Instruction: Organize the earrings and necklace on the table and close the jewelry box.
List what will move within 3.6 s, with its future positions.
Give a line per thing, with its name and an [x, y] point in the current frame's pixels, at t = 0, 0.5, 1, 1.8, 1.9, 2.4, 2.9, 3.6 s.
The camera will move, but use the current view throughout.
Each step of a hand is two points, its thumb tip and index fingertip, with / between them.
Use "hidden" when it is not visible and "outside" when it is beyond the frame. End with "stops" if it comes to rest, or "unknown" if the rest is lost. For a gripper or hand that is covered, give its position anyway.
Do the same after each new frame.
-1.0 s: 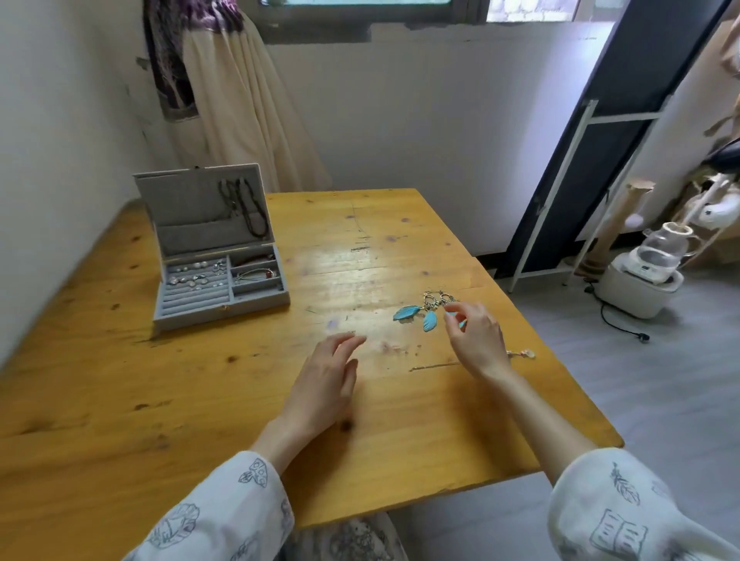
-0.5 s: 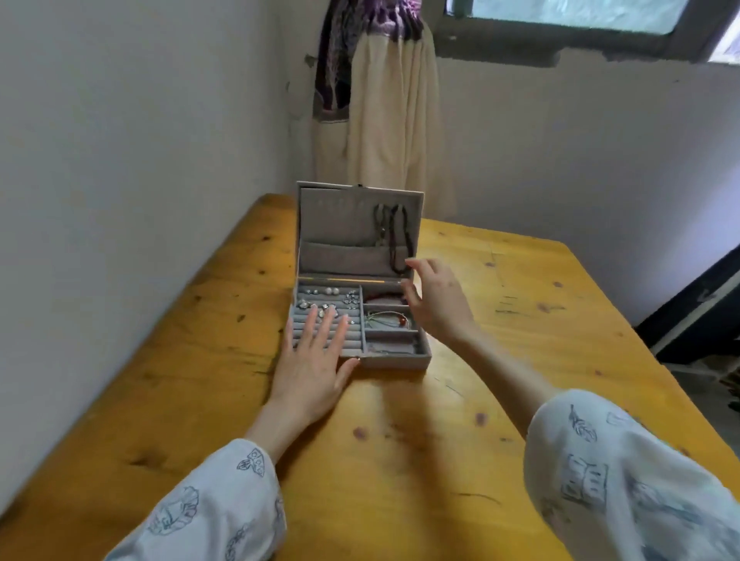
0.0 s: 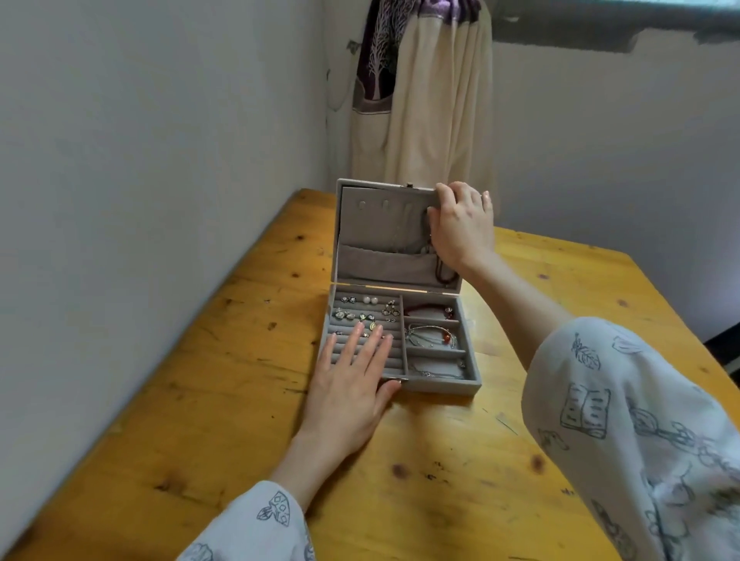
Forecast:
gray jewelry box: [399, 295] [406, 345] [407, 348] [409, 346] [410, 345] [298, 310] [237, 294] [240, 305]
left hand: [395, 376]/[379, 343] [377, 374]/[340, 305] [375, 379]/[365, 349] [392, 374]/[379, 317] [391, 377]/[382, 320] [310, 374]/[307, 334] [288, 344]/[275, 308] [349, 416]/[339, 357]
right hand: [436, 205]/[442, 187] [446, 330]/[451, 309] [439, 387]/[434, 360] [453, 393]/[467, 355] [453, 381]/[471, 347] [357, 320]/[380, 289] [308, 282]/[304, 273] [401, 391]/[409, 361]

